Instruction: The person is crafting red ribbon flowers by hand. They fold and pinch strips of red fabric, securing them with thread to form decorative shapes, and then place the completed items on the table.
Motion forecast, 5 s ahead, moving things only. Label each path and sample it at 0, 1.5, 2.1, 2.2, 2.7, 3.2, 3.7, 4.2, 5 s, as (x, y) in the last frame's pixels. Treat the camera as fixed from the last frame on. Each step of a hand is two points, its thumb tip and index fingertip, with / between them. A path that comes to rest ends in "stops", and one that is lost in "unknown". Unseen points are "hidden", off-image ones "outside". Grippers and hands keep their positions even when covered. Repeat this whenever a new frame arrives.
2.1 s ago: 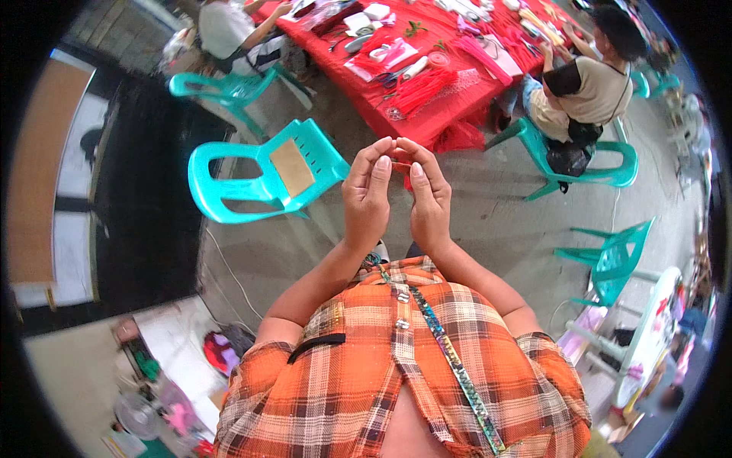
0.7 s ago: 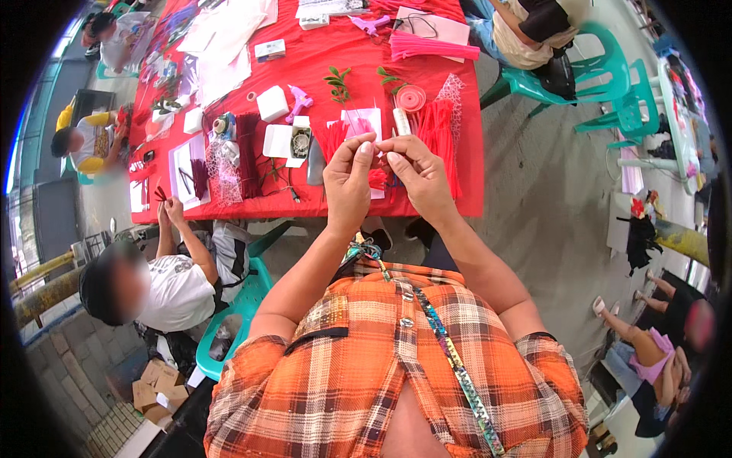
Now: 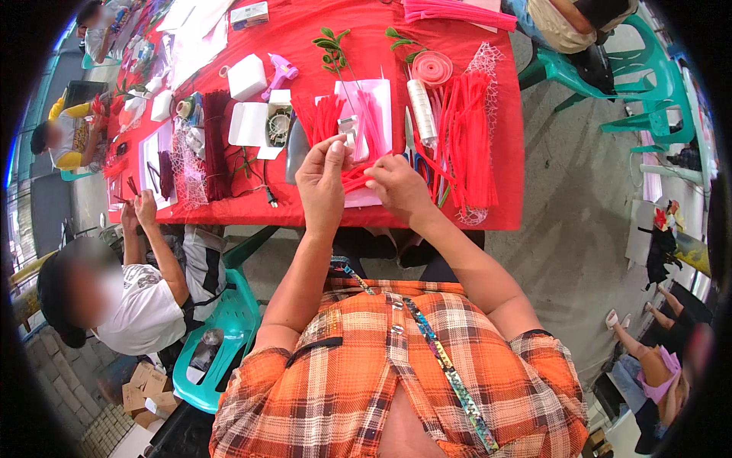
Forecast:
red pipe cleaner: (357, 172) (377, 189) (369, 200) (369, 200) (375, 201) (376, 201) (360, 203) (365, 205) (366, 207)
left hand: (336, 145)/(344, 138) (372, 194)/(380, 189) (363, 187)/(366, 183) (362, 189)/(364, 184) (369, 196)/(368, 190) (366, 200)/(365, 191) (353, 212)/(367, 179) (355, 209)/(368, 178) (350, 203)/(365, 183)
right hand: (372, 184)/(370, 174) (385, 177)/(379, 171) (380, 201)/(374, 197) (381, 203)/(377, 200) (387, 210)/(382, 204) (384, 207)/(378, 203) (382, 218)/(373, 222) (388, 216)/(380, 221) (389, 214)/(381, 220)

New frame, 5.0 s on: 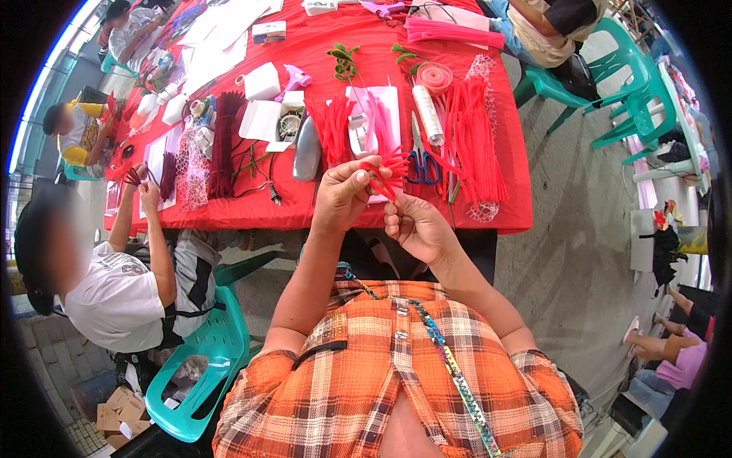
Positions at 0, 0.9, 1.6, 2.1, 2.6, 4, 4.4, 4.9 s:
white foam block: (262, 81) (262, 81) (262, 81) (262, 81) (239, 86) (395, 103) stops
red pipe cleaner: (379, 182) (360, 170) hidden hidden hidden hidden hidden hidden
red pipe cleaner: hidden hidden (372, 166) (367, 151) (373, 152) (390, 172) (381, 180) (389, 172)
left hand: (363, 172)/(378, 156) (367, 181)/(364, 175) (334, 161)/(332, 159) (348, 165)/(346, 162) (261, 80)/(238, 81) (375, 174)/(382, 160) (365, 180)/(363, 175) (383, 170)/(382, 167)
right hand: (402, 193)/(394, 199) (424, 173)/(421, 173) (406, 164)/(408, 162) (389, 163)/(395, 141) (376, 153)/(376, 156) (401, 173)/(394, 172) (407, 184)/(397, 178) (407, 181)/(397, 181)

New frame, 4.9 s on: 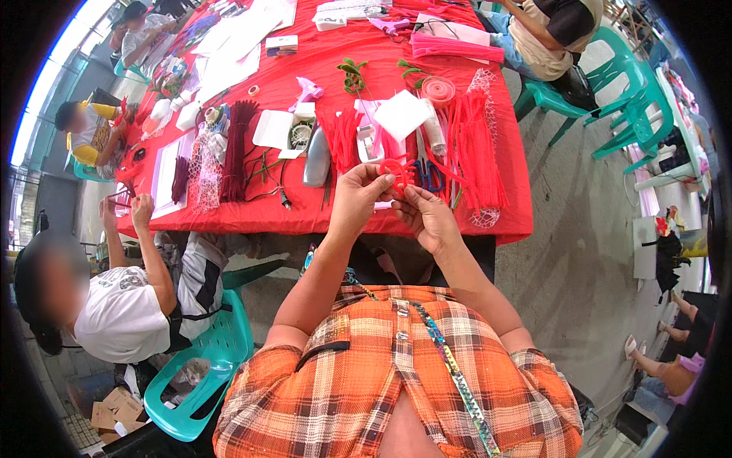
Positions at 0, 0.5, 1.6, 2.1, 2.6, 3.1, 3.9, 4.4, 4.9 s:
red pipe cleaner: (395, 177) (397, 176) (404, 183) (386, 190) (420, 174) (454, 190) (386, 182) (349, 205) (324, 191)
left hand: (389, 175)/(388, 173) (392, 177)/(391, 174) (399, 179)/(406, 163) (374, 174)/(387, 173) (353, 163)/(357, 159) (370, 172)/(367, 162) (373, 185)/(374, 182) (359, 199)/(365, 192) (328, 195)/(318, 185)
right hand: (411, 187)/(402, 186) (408, 187)/(402, 186) (411, 189)/(402, 194) (401, 197)/(394, 202) (436, 186)/(433, 190) (453, 190)/(449, 194) (407, 189)/(407, 188) (371, 213)/(367, 214) (382, 189)/(379, 182)

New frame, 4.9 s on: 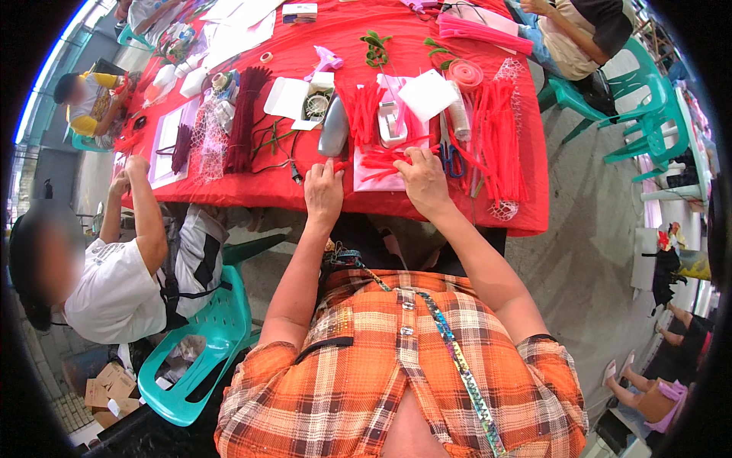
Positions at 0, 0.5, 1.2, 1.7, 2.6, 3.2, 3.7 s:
red pipe cleaner: (389, 172) (388, 150) (416, 152) (424, 172) (425, 181) (404, 178) (327, 162)
left hand: (342, 172)/(332, 161) (384, 157)/(386, 147) (387, 152)/(393, 146) (420, 176)/(417, 167) (413, 176)/(428, 178) (395, 188)/(398, 198) (320, 166)/(318, 160)
right hand: (402, 171)/(400, 163) (400, 158)/(402, 154) (450, 157)/(448, 149) (432, 169)/(429, 162) (439, 154)/(436, 159) (416, 165)/(415, 165) (400, 173)/(402, 167)

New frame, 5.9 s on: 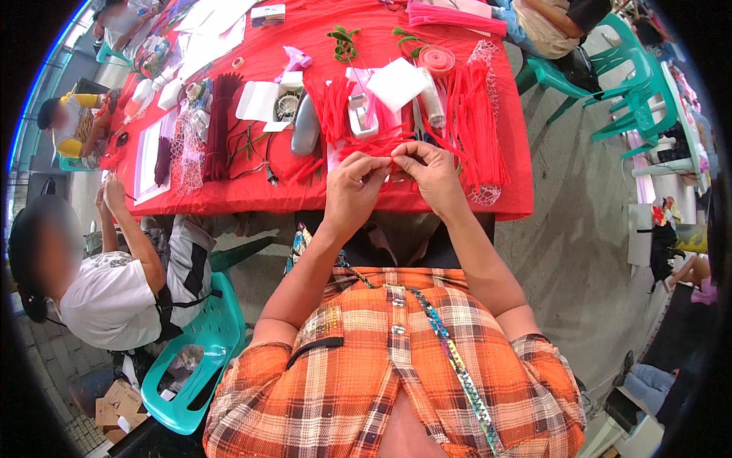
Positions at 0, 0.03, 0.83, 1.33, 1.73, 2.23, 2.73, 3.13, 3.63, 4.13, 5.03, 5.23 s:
red pipe cleaner: (389, 164) (389, 165) (389, 172) (364, 162) (308, 161) hidden hidden hidden hidden hidden hidden hidden
red pipe cleaner: hidden hidden hidden hidden (363, 164) (371, 146) (384, 140) (387, 165) (392, 163) (415, 163) (518, 224) (524, 236)
left hand: (386, 169)/(387, 160) (386, 168)/(387, 161) (374, 176)/(390, 189) (348, 175)/(354, 176) (300, 165)/(292, 159) (358, 146)/(366, 151) (357, 146)/(361, 141) (384, 156)/(383, 144) (391, 164)/(391, 153) (399, 160)/(416, 166) (512, 217)/(513, 221) (517, 230)/(517, 233)
right hand: (398, 155)/(393, 154) (398, 156)/(393, 156) (395, 156)/(396, 156) (384, 151)/(383, 146) (379, 160)/(377, 153) (385, 152)/(384, 147) (413, 147)/(409, 142) (400, 151)/(397, 143) (401, 151)/(395, 146) (431, 141)/(426, 141) (532, 227)/(526, 223) (537, 242)/(534, 238)

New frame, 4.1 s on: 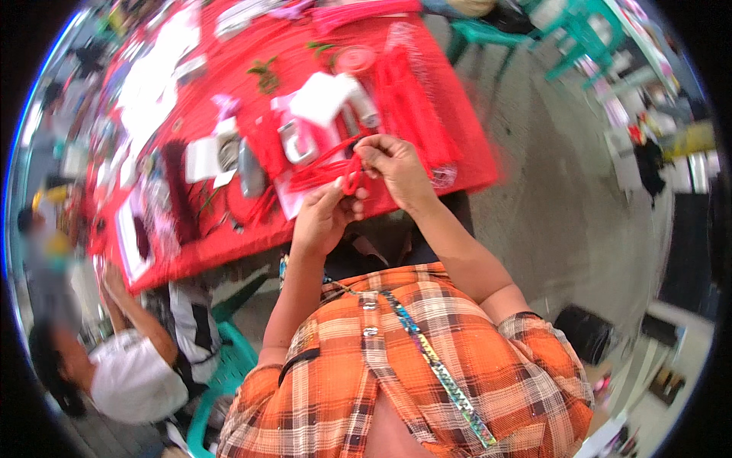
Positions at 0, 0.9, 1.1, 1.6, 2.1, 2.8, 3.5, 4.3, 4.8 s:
red pipe cleaner: (352, 175) (477, 199) (487, 209) (551, 269) (582, 352) (583, 346) (417, 198) (304, 210) (264, 197)
left hand: (337, 177)/(356, 176) (469, 195)/(472, 198) (479, 206)/(480, 208) (545, 266)/(547, 266) (569, 355)/(576, 349) (566, 344)/(575, 340) (408, 210)/(421, 210) (297, 225)/(300, 219) (264, 202)/(257, 197)
right hand: (360, 149)/(356, 150) (493, 199)/(485, 195) (502, 212)/(498, 208) (568, 272)/(563, 267) (601, 357)/(595, 351) (606, 356)/(600, 348) (437, 184)/(436, 186) (320, 198)/(319, 196) (333, 177)/(335, 171)

